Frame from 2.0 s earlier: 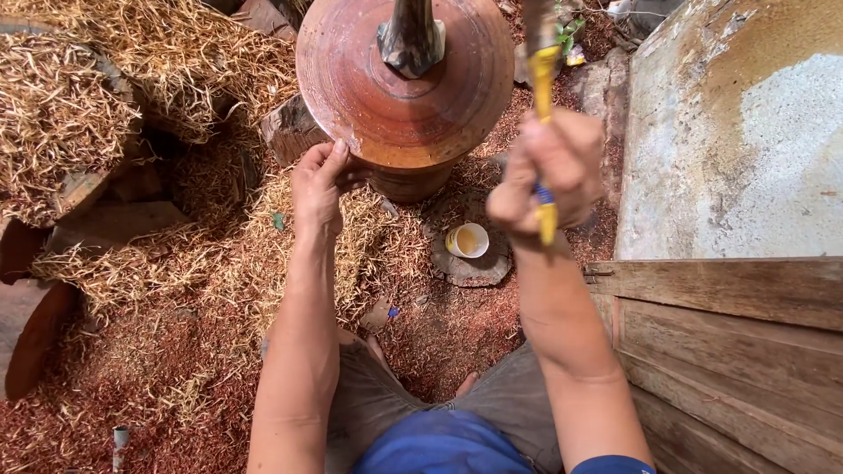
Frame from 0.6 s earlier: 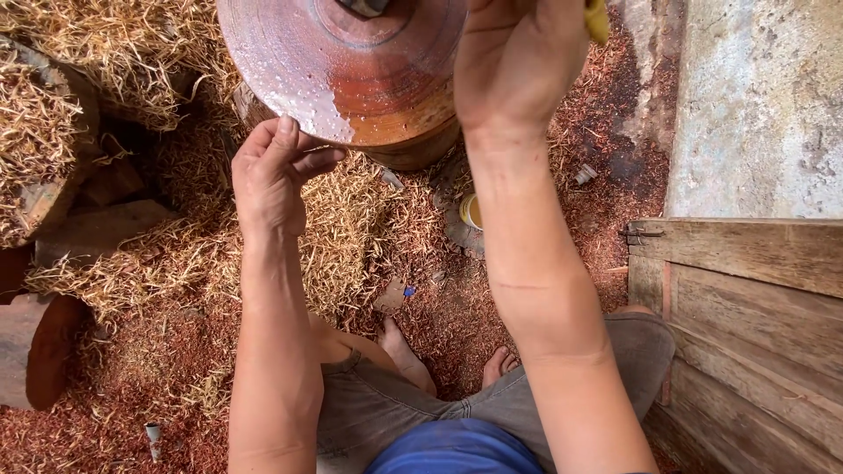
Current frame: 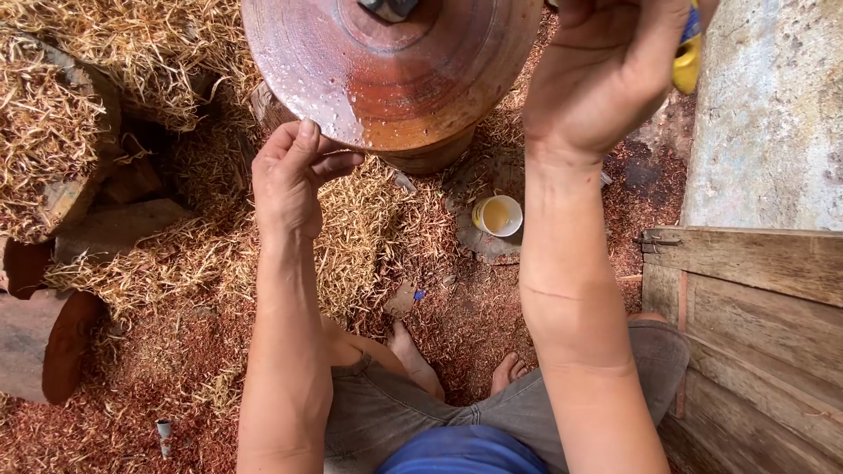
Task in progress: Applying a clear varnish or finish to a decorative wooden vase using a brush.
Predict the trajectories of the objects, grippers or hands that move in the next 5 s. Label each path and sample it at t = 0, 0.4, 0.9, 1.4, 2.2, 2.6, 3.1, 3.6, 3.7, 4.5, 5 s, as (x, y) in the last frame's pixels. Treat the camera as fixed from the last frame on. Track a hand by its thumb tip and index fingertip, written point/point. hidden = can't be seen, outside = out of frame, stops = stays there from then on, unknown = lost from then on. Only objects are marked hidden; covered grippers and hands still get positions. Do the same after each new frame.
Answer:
yellow and blue paintbrush: (688, 39) (355, 88) (347, 79) outside hidden outside hidden hidden hidden hidden hidden
round reddish wooden turntable stand: (391, 39) (393, 32) (374, 4) (371, 5) outside outside (375, 5) (365, 10) (366, 12) (372, 12) (375, 13)
left hand: (308, 119)/(319, 133) (339, 136)/(351, 147) (337, 135)/(371, 147) (290, 109)/(318, 113) (365, 116)/(369, 120) (367, 115)/(370, 120) (323, 94)/(342, 106) (312, 102)/(335, 115) (317, 103)/(339, 116) (385, 116)/(390, 127) (390, 119)/(395, 131)
right hand: (669, 1)/outside (426, 131)/(421, 95) (379, 152)/(379, 126) outside outside (657, 7)/(621, 14) outside unknown

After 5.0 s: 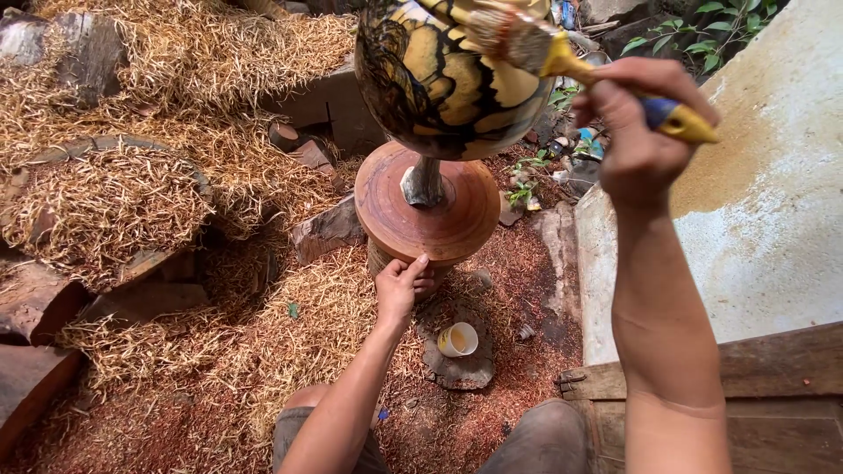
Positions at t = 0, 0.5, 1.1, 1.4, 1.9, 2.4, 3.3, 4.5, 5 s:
yellow and blue paintbrush: (577, 70) (489, 98) (646, 74) (627, 53) (450, 179) (551, 189) (458, 255) (494, 352) (548, 275)
yellow and black wooden vase: (456, 72) (467, 68) (470, 72) (468, 73) (488, 98) (480, 132) hidden hidden (469, 151)
round reddish wooden turntable stand: (427, 200) (430, 201) (429, 198) (430, 198) (428, 199) (430, 196) (439, 205) (436, 245) (430, 197)
left hand: (423, 256)/(421, 266) (394, 245)/(402, 259) (397, 248)/(405, 263) (396, 246)/(404, 261) (385, 241)/(394, 254) (389, 245)/(397, 260) (374, 241)/(385, 251) (379, 250)/(387, 266) (374, 236)/(382, 251)
right hand: (609, 80)/(603, 79) (494, 116)/(486, 118) (665, 106)/(681, 80) (661, 58)/(665, 51) (478, 183)/(477, 183) (553, 226)/(555, 221) (480, 280)/(482, 272) (498, 351)/(497, 351) (552, 303)/(557, 294)

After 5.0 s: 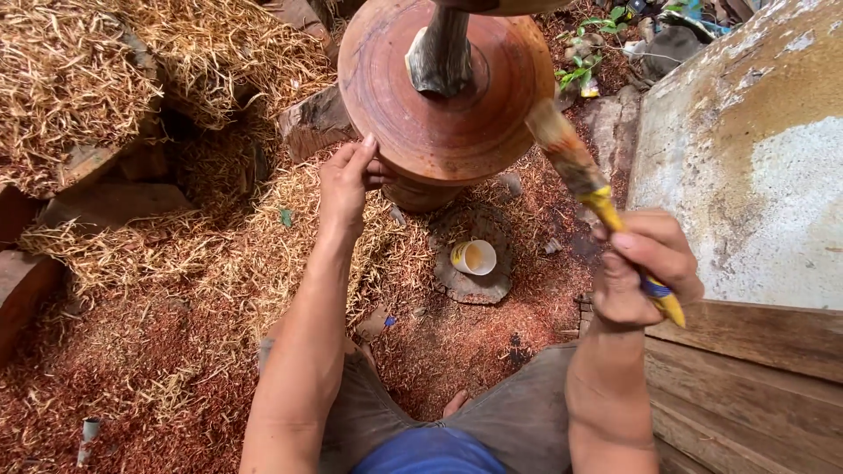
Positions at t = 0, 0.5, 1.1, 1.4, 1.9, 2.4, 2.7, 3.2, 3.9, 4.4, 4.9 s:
yellow and blue paintbrush: (605, 211) (696, 87) (520, 123) (624, 156) (604, 112) (559, 136) (517, 162) (701, 101) outside outside (468, 64)
yellow and black wooden vase: (507, 5) hidden hidden hidden hidden hidden hidden outside outside outside outside
round reddish wooden turntable stand: (445, 82) (459, 98) (488, 117) (485, 125) (493, 112) (488, 107) (471, 100) (450, 89) (421, 93) (403, 82) (413, 87)
left hand: (368, 137)/(380, 157) (373, 149)/(383, 164) (381, 154)/(389, 169) (381, 152)/(390, 172) (419, 180)/(420, 205) (420, 186)/(430, 211) (392, 169)/(395, 189) (410, 170)/(411, 189) (385, 147)/(391, 164) (360, 124)/(375, 144) (388, 136)/(385, 151)
right hand: (603, 251)/(613, 240) (667, 136)/(676, 123) (522, 167)/(529, 153) (620, 124)/(612, 106) (599, 125)/(594, 106) (580, 171)/(567, 161) (509, 211)/(520, 193) (667, 162)/(688, 143) outside outside (484, 103)/(452, 88)

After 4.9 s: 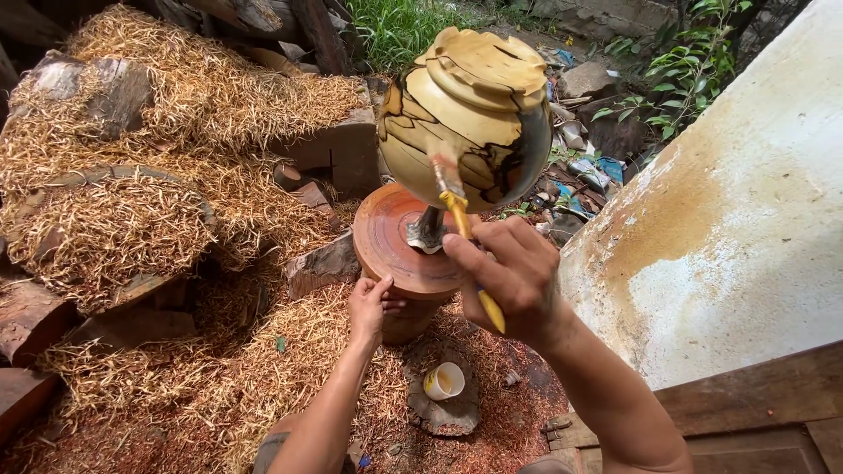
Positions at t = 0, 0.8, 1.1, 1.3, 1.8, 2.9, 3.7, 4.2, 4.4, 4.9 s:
yellow and blue paintbrush: (462, 224) (494, 203) (650, 129) (624, 156) (604, 167) (593, 204) (468, 372) (482, 373) (491, 377) (585, 275)
yellow and black wooden vase: (465, 118) (457, 132) (462, 133) (464, 132) (472, 127) (450, 147) stops
round reddish wooden turntable stand: (416, 240) (418, 247) (419, 245) (421, 244) (431, 239) (437, 244) stops
left hand: (387, 275)/(383, 286) (372, 281)/(376, 296) (374, 282)/(377, 292) (377, 282)/(377, 294) (415, 295)/(415, 310) outside (335, 315)/(336, 311) (342, 318)/(343, 317) (344, 321)/(345, 319) (340, 270)/(338, 268)
right hand: (470, 240)/(457, 233) (511, 208)/(507, 207) (676, 129)/(675, 126) (640, 159)/(633, 163) (634, 166)/(630, 169) (598, 222)/(596, 216) (469, 377)/(469, 374) (487, 374)/(487, 370) (498, 377)/(498, 374) (613, 285)/(604, 284)

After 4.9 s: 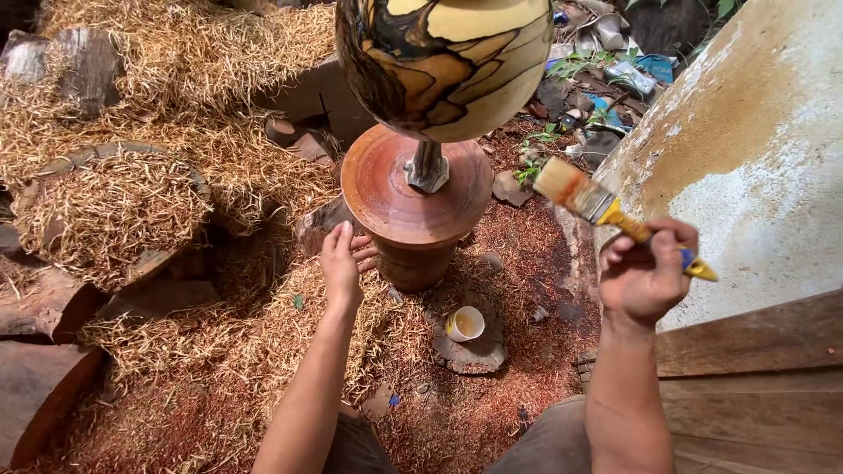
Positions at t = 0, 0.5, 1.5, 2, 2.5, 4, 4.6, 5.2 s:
yellow and blue paintbrush: (624, 224) (695, 51) (433, 194) (626, 147) (481, 198) outside (660, 32) (674, 57)
yellow and black wooden vase: (444, 55) (457, 42) (461, 91) (455, 93) (443, 97) (461, 58) (478, 68) (463, 71)
round reddish wooden turntable stand: (416, 180) (410, 175) (448, 183) (440, 182) (446, 183) (420, 170) stops
left hand: (346, 226)/(346, 223) (390, 224)/(351, 211) (373, 223)/(360, 209) (378, 228)/(359, 215) (375, 228)/(360, 214) (404, 225)/(401, 232) (391, 220)/(390, 230) (397, 227)/(392, 237)
right hand: (658, 234)/(647, 234) (742, 43)/(727, 55) (449, 227)/(454, 216) (628, 175)/(630, 170) (496, 234)/(496, 222) (547, 7)/(535, 19) (649, 8)/(612, 37) (728, 51)/(708, 61)

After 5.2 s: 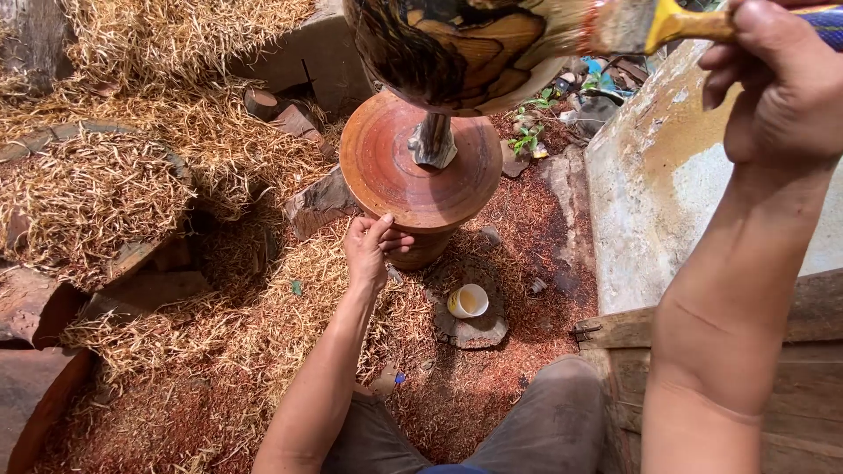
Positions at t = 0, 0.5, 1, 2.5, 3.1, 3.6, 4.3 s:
yellow and blue paintbrush: (695, 25) (438, 180) (588, 121) outside outside outside (476, 77)
yellow and black wooden vase: (458, 45) (466, 47) (451, 74) (458, 7) (462, 13) (454, 22) (450, 19)
left hand: (387, 215)/(382, 225) (433, 225)/(441, 230) (374, 220)/(400, 226) (399, 218)/(415, 233) (353, 198)/(369, 207) (402, 213)/(402, 229) (370, 199)/(380, 215)
right hand: (756, 17)/(733, 30) (460, 213)/(460, 201) (597, 139)/(594, 132) outside outside (581, 10)/(568, 13) (506, 92)/(498, 98)

